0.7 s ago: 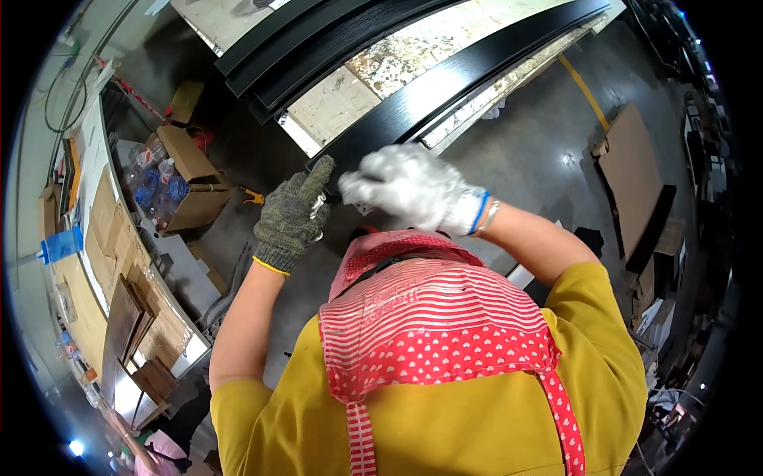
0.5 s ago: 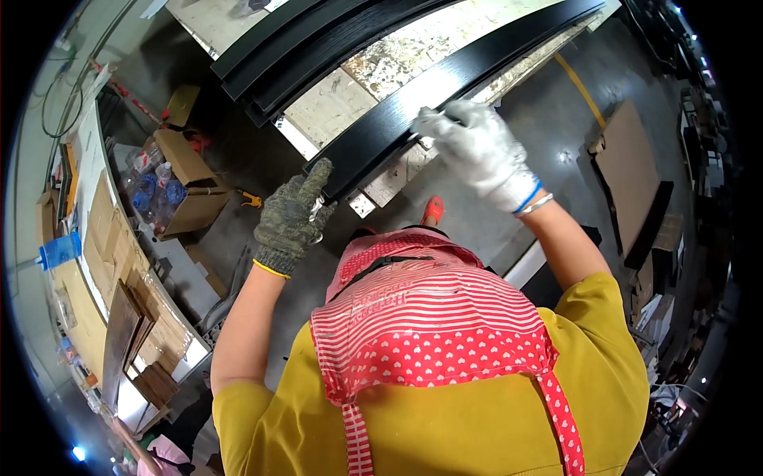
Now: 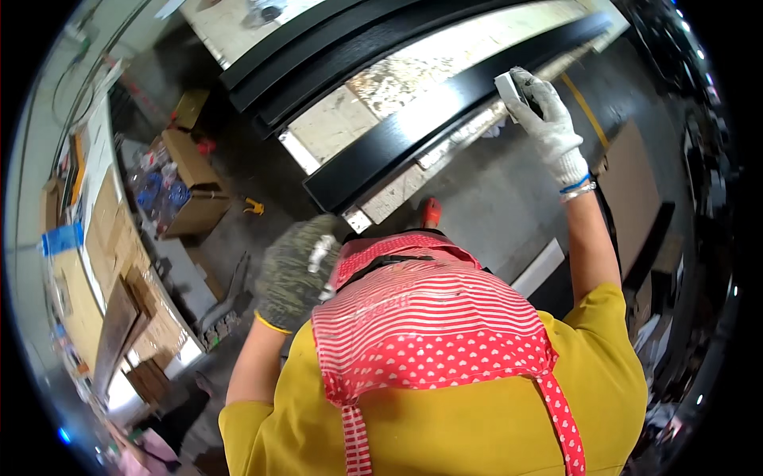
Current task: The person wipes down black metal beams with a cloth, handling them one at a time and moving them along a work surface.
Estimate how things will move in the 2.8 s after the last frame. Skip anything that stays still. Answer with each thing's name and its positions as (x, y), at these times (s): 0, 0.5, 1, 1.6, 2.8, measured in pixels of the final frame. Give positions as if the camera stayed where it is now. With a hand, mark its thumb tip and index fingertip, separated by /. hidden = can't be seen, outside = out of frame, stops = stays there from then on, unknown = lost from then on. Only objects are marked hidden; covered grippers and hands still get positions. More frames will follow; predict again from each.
small white sanding pad: (507, 90) (313, 218) (294, 179) hidden hidden
crumpled white cloth: (321, 252) (351, 270) (351, 265) (337, 258) (374, 210)
left hand: (332, 246)/(333, 215) (400, 203)/(376, 175) (401, 198)/(382, 173) (401, 201)/(388, 180) (383, 202)/(362, 171)
right hand: (503, 103)/(507, 77) (312, 211)/(305, 214) (302, 180)/(294, 186) (317, 168)/(319, 159) (489, 69)/(479, 63)

